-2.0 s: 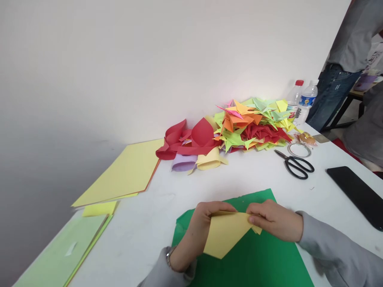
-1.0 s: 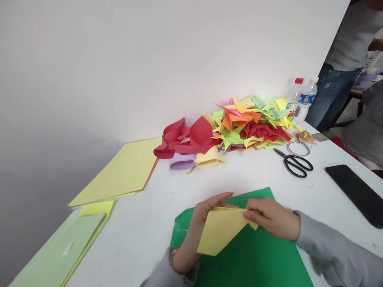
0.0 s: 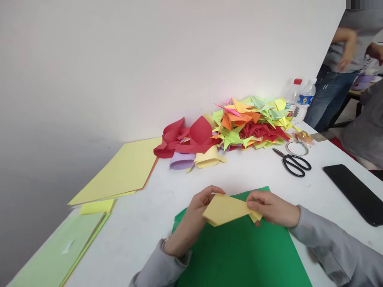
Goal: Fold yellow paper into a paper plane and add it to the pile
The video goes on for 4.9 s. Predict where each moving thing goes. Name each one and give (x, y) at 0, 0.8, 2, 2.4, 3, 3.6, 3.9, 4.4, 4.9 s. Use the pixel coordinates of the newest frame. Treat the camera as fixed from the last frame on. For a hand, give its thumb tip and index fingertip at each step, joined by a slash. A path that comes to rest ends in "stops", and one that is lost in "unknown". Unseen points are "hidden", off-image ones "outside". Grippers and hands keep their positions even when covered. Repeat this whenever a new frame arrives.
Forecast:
folded yellow paper: (230, 210) (237, 207) (234, 206) (233, 207) (229, 212) (229, 209) (228, 208) (233, 207) (236, 207)
left hand: (225, 204)/(224, 197) (226, 209)/(229, 209) (228, 224)/(235, 217) (230, 219)/(233, 221) (210, 214)/(210, 210) (250, 247)/(244, 212) (250, 250)/(243, 209) (244, 245)/(243, 205) (242, 243)/(243, 203)
right hand: (242, 205)/(248, 211) (248, 203)/(245, 205) (246, 208)/(245, 208) (247, 208)/(245, 208) (248, 207)/(247, 211) (245, 212)/(248, 217) (247, 212)/(249, 219) (246, 210)/(247, 214) (248, 213)/(243, 210)

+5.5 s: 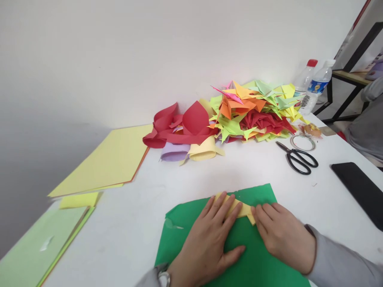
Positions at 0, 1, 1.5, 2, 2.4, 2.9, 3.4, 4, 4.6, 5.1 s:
folded yellow paper: (239, 208) (238, 208) (238, 207) (238, 208) (239, 207) (237, 208) (227, 213) (226, 211) (225, 212) (231, 217)
left hand: (242, 247)/(244, 206) (244, 244)/(247, 208) (244, 242)/(247, 209) (245, 242)/(248, 209) (245, 241)/(248, 209) (247, 237)/(246, 205) (222, 217)/(219, 209) (217, 216)/(218, 217) (207, 210)/(217, 215) (230, 221)/(236, 220)
right hand: (260, 221)/(252, 217) (256, 214)/(258, 220) (254, 212)/(261, 221) (254, 211)/(259, 212) (255, 210)/(258, 208) (254, 210)/(257, 211) (248, 206)/(248, 212) (249, 205)/(243, 209) (247, 205)/(243, 209) (243, 216)/(240, 222)

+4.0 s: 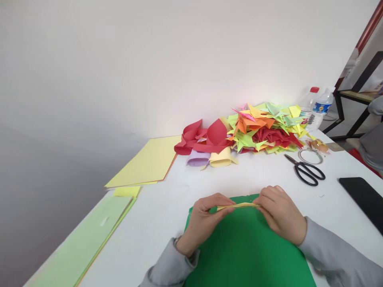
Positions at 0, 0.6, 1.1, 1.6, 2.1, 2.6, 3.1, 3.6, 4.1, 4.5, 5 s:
left hand: (234, 207)/(234, 209) (226, 202)/(233, 208) (244, 213)/(248, 215) (240, 216)/(248, 221) (237, 210)/(244, 216) (238, 210)/(242, 212) (238, 209)/(242, 213) (238, 209)/(238, 215) (236, 207)/(237, 213) (235, 210)/(241, 214) (236, 210)/(240, 215)
right hand: (259, 203)/(254, 208) (258, 203)/(254, 208) (254, 211)/(251, 219) (250, 213)/(253, 225) (255, 208)/(254, 217) (258, 205)/(255, 211) (257, 205)/(254, 211) (257, 204)/(254, 209) (259, 200)/(256, 206) (258, 203)/(255, 208) (254, 206)/(254, 213)

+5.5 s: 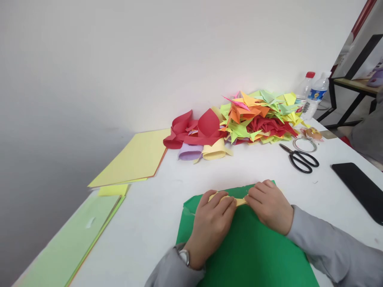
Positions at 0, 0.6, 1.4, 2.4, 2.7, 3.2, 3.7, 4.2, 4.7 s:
folded yellow paper: (239, 202) (233, 202) (233, 197) (238, 197) (239, 198) (239, 197) (239, 194) stops
left hand: (235, 203)/(238, 205) (238, 209)/(243, 210) (233, 207)/(242, 203) (230, 199)/(234, 202) (231, 201)/(235, 202) (230, 200)/(232, 203) (228, 200)/(230, 200) (224, 199)/(229, 201) (224, 198)/(221, 204)
right hand: (248, 197)/(250, 205) (245, 204)/(250, 213) (248, 200)/(249, 207) (253, 194)/(253, 200) (253, 194)/(252, 200) (252, 193)/(252, 199) (252, 190)/(254, 195) (253, 189)/(254, 194) (254, 189)/(253, 191)

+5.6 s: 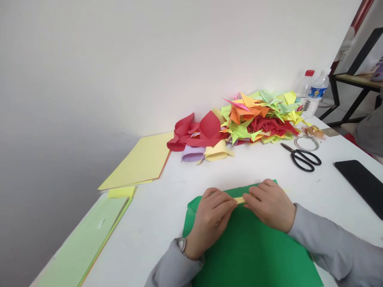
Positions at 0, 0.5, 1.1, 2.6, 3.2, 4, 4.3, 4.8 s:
folded yellow paper: (239, 200) (241, 203) (241, 203) (240, 204) (242, 209) (244, 215) (244, 216) (243, 212)
left hand: (233, 202)/(239, 206) (237, 207)/(243, 211) (231, 201)/(237, 206) (230, 200)/(229, 208) (237, 205)/(240, 209) (238, 209)/(243, 214) stops
right hand: (246, 202)/(247, 199) (247, 205)/(244, 209) (251, 202)/(249, 208) (255, 195)/(253, 201) (254, 203)/(250, 210) (248, 207)/(247, 213) stops

